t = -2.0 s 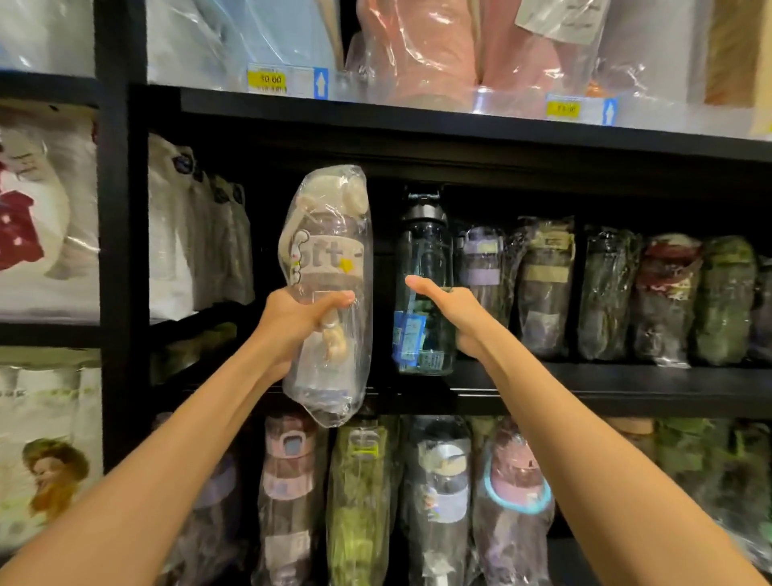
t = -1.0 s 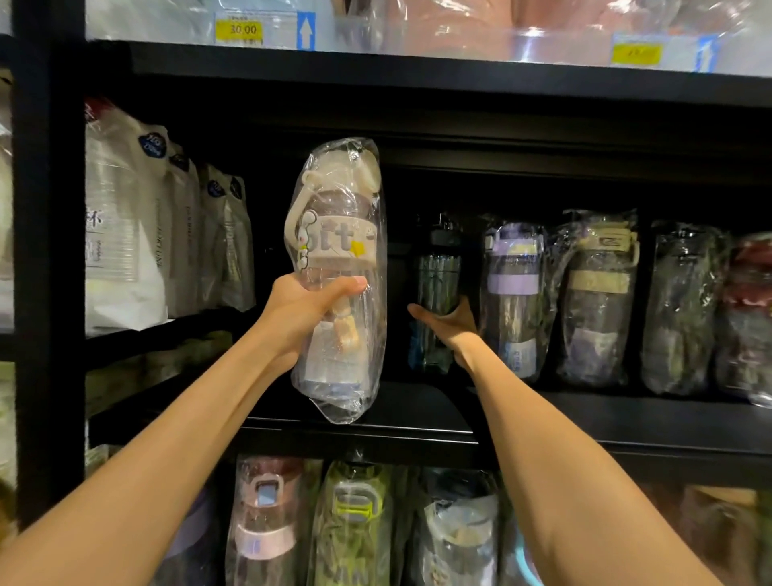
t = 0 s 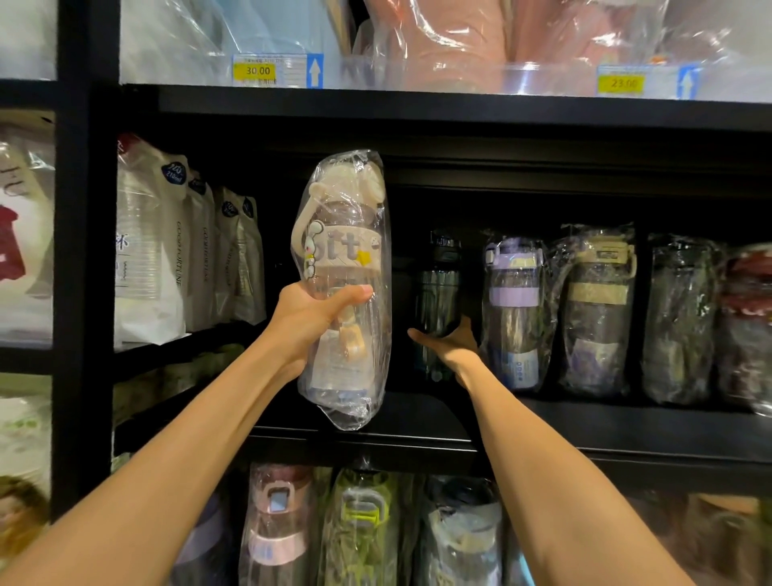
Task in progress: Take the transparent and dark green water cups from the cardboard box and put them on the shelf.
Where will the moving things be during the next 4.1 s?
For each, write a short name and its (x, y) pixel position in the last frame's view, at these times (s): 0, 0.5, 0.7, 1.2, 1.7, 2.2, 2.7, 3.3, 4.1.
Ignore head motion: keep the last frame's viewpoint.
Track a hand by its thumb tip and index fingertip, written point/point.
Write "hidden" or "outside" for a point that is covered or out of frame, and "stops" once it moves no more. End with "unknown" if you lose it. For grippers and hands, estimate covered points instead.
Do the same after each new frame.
transparent cartoon bottle with cream lid: (345, 288) (338, 284) (350, 281) (372, 300) (372, 304) (362, 303) (352, 303) stops
left hand: (370, 289)/(361, 281) (368, 286)/(358, 276) (379, 282)/(367, 273) (397, 307)/(365, 293) (399, 319)/(368, 298) (384, 320)/(347, 295) (373, 320)/(335, 296) (348, 323)/(305, 319) outside/(250, 500)
right hand: (412, 330)/(461, 313) (423, 349)/(455, 339) (412, 374)/(419, 353) (426, 437)/(423, 426) (423, 437)/(419, 425) (422, 441)/(419, 421) (424, 440)/(418, 420) (425, 438)/(418, 418) outside/(472, 585)

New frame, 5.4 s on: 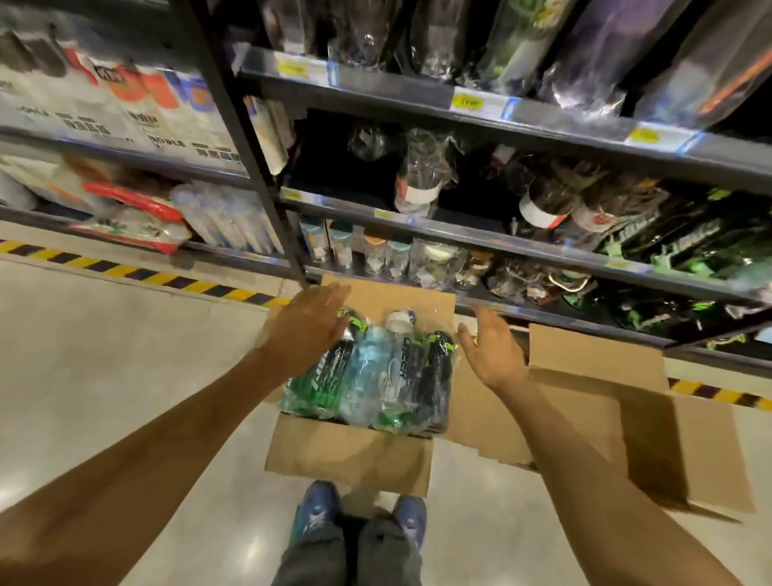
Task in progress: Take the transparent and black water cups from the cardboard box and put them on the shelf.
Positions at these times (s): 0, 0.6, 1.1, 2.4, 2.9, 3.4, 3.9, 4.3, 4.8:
transparent CHEER bottle: (396, 360) (396, 361) (397, 358) (386, 286) outside hidden hidden hidden hidden
black Hi bottle with lime accents: (434, 381) (435, 379) (435, 380) (491, 315) outside hidden hidden hidden hidden
left hand: (343, 316)/(341, 296) (412, 359)/(378, 347) (415, 359)/(371, 349) (405, 296)/(380, 286) outside unknown
right hand: (462, 322)/(474, 301) (426, 376)/(452, 374) (417, 386)/(453, 382) (455, 332)/(492, 309) outside unknown

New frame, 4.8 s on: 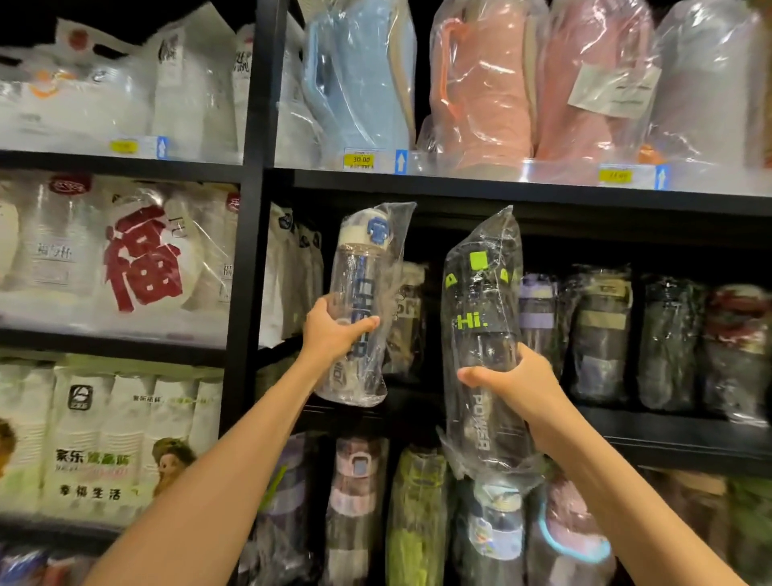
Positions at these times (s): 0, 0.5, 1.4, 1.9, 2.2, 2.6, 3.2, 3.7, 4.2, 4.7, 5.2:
transparent CHEER bottle: (359, 307) (373, 321) (397, 320) stops
black Hi bottle with lime accents: (486, 360) (505, 373) (531, 376) (579, 363) (562, 339) (514, 336) (485, 333) (486, 330) stops
left hand: (379, 316)/(335, 295) (393, 333)/(347, 311) (421, 348)/(368, 316) (450, 418)/(461, 383) (453, 443)/(471, 419) (446, 439)/(465, 418) (442, 451)/(464, 423) (440, 456)/(464, 424) (437, 456)/(462, 422) (447, 451)/(461, 421) (433, 539)/(436, 492)
right hand: (459, 366)/(505, 334) (476, 384)/(506, 359) (503, 391)/(529, 377) (544, 376)/(569, 363) (532, 356)/(579, 337) (483, 346)/(530, 327) (455, 350)/(512, 337) (461, 345)/(510, 338) (464, 345)/(492, 352) (474, 354)/(522, 344) (518, 530)/(513, 492)

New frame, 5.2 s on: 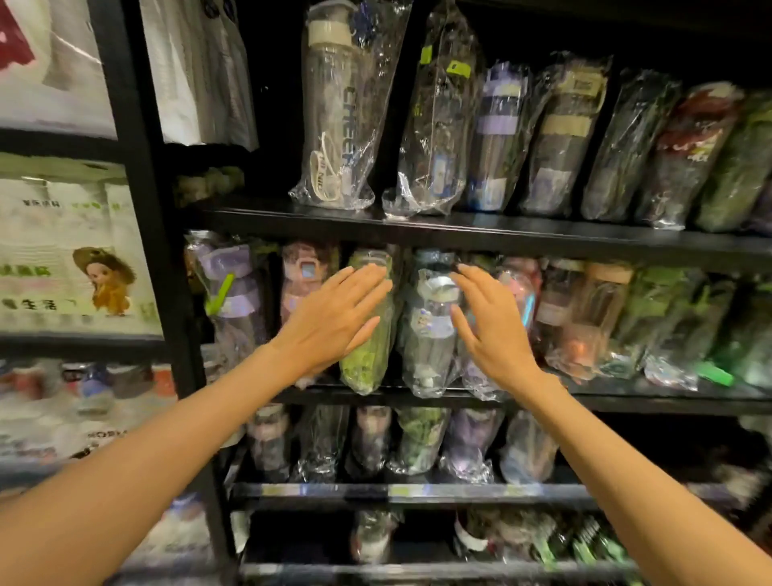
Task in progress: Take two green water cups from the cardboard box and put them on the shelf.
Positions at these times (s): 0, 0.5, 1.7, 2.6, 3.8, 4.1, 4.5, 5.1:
left hand: (375, 316)/(380, 282) (348, 545)/(341, 496) outside outside outside outside outside (614, 568)/(533, 499)
right hand: (451, 305)/(452, 280) (444, 555)/(438, 516) outside outside outside outside outside outside/(714, 469)

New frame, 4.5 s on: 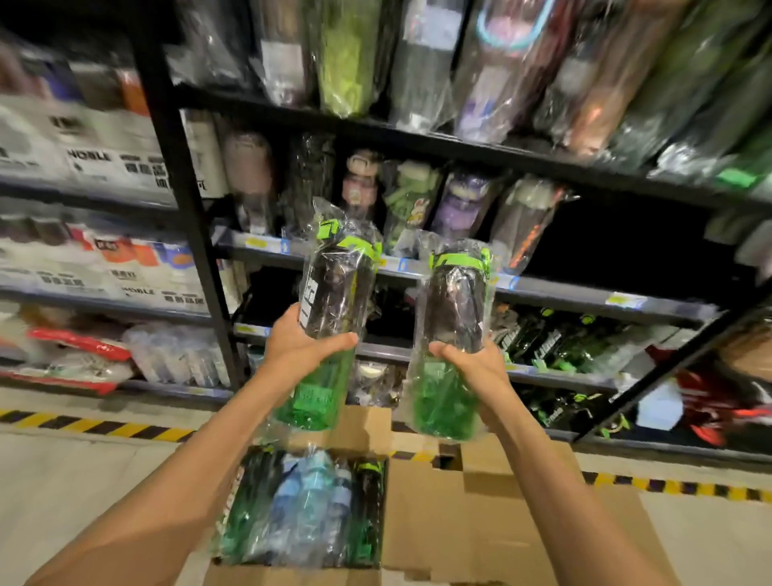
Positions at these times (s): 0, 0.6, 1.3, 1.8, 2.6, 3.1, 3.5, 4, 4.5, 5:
green gradient sports bottle: (328, 324) outside outside outside outside outside stops
green gradient sports bottle: (451, 341) hidden hidden hidden outside outside outside outside outside outside
left hand: (363, 334)/(318, 308) outside outside outside outside outside outside outside outside outside
right hand: (423, 345)/(452, 331) outside/(720, 12) outside outside outside outside outside outside outside outside

